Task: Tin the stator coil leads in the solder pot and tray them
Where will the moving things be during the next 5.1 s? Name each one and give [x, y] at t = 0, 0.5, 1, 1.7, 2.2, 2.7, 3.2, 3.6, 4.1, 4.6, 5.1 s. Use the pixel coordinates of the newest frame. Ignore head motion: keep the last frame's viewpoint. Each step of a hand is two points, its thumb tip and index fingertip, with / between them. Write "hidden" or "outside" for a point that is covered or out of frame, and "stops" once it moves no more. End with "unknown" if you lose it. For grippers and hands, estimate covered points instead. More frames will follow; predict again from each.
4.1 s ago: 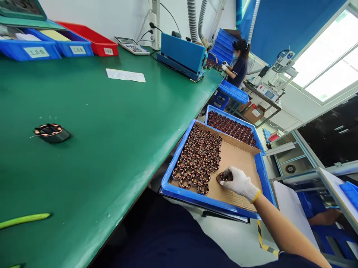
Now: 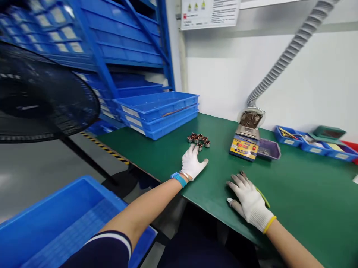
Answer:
copper-wound stator coil: [201, 152] [207, 151] [228, 161] [238, 161] [234, 162] [235, 161] [246, 150] [253, 121] [249, 123] [238, 130] [225, 152]
green-handled cutting pliers: [257, 192] [272, 194] [286, 197] stops
left hand: [208, 161]/[199, 148] [217, 157]/[213, 155] [229, 166]/[234, 160] [222, 147]/[222, 154] [224, 152]/[221, 157] [227, 158]/[222, 165] [225, 162]/[226, 165] [233, 181]/[233, 183] [233, 182]/[234, 182] [230, 160]/[228, 156] [225, 157]/[226, 150]

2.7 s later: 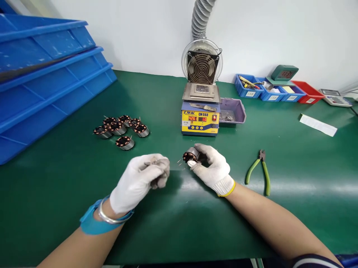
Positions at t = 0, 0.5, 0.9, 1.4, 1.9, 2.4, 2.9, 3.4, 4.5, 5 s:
copper-wound stator coil: [191, 156] [204, 133] [206, 66] [201, 72] [182, 93] [167, 149] [211, 70] [209, 76] hidden [239, 153]
copper-wound stator coil: [142, 130] [142, 130] [142, 130] [142, 130] [142, 130] [142, 130] [142, 130] [142, 130] [136, 126] [177, 158]
left hand: [173, 163]/[168, 176] [173, 166]/[176, 169] [196, 184]/[198, 183] [196, 187]/[199, 184] [182, 156]/[181, 144] [172, 156]/[173, 138] [191, 163]/[186, 144] [191, 164]/[188, 145] [152, 133]/[142, 123] [179, 162]/[180, 159]
right hand: [190, 162]/[194, 147] [203, 138]/[204, 123] [209, 78]/[207, 63] [206, 83]/[203, 72] [184, 98]/[186, 84] [166, 145]/[170, 151] [208, 77]/[211, 72] [206, 81]/[209, 75] unknown

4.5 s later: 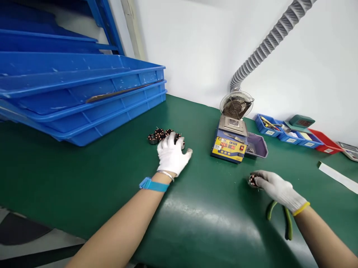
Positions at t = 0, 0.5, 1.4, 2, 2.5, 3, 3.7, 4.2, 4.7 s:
copper-wound stator coil: [180, 141] [204, 176] [211, 186] [222, 178] [222, 176] [222, 174] [220, 174] stops
left hand: [191, 150]/[184, 140] [209, 180]/[208, 177] [219, 192]/[221, 174] [211, 191]/[210, 194] [223, 196]/[219, 192] [227, 197]/[221, 185] [211, 170]/[206, 176] [203, 169]/[201, 173] [217, 187]/[211, 186]

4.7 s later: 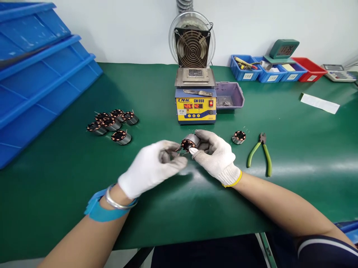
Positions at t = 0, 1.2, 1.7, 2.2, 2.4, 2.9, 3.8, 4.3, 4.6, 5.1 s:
copper-wound stator coil: [190, 144] [190, 50] [181, 42] [150, 136] [159, 135] [193, 37] [205, 54] [202, 59] [204, 53] [206, 53]
left hand: [181, 157]/[176, 157] [191, 161]/[195, 157] [186, 148]/[185, 140] [167, 141]/[162, 125] [171, 141]/[167, 125] [189, 147]/[177, 130] [192, 152]/[184, 137] [192, 152]/[184, 137] [185, 146]/[175, 131] [132, 125]/[118, 125]
right hand: [190, 150]/[193, 133] [199, 65]/[195, 53] [187, 54]/[191, 48] [156, 129]/[163, 135] [163, 133]/[171, 136] [204, 60]/[199, 43] [207, 56]/[212, 55] [202, 62]/[207, 64] [201, 54]/[208, 60] [205, 59]/[210, 60]

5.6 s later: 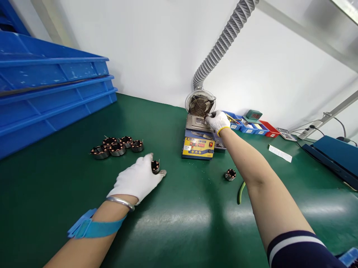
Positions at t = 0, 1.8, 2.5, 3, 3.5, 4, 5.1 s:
copper-wound stator coil: [210, 117] hidden [236, 171] stops
copper-wound stator coil: [155, 167] [187, 176] [191, 173] [192, 172] [190, 177] [191, 177] [202, 108]
left hand: [164, 168]/[153, 156] [192, 195]/[184, 193] [195, 187]/[193, 176] [197, 189]/[187, 182] [183, 172]/[181, 179] [187, 183]/[180, 193] [196, 196]/[195, 192]
right hand: [208, 117]/[210, 118] [173, 169]/[178, 154] [194, 171]/[192, 165] [196, 171]/[193, 164] [192, 182]/[193, 166] [191, 183]/[192, 167] [198, 108]/[205, 110]

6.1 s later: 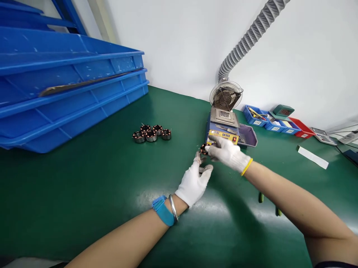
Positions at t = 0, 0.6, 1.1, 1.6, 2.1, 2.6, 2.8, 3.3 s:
copper-wound stator coil: [205, 150] [211, 154] [230, 109] [229, 111] [231, 109] [257, 150] [267, 165] [276, 170]
bunch of stator coils: [150, 133] [150, 133] [150, 133] [150, 133] [150, 133] [150, 133] [161, 133] [174, 154]
left hand: [211, 167]/[202, 153] [214, 171]/[205, 151] [216, 176]/[209, 156] [216, 175]/[211, 157] [215, 175]/[211, 157] [181, 137]/[163, 124] [179, 138]/[166, 128] [192, 164]/[187, 153]
right hand: [206, 149]/[208, 138] [212, 153]/[210, 146] [229, 111]/[230, 112] stops

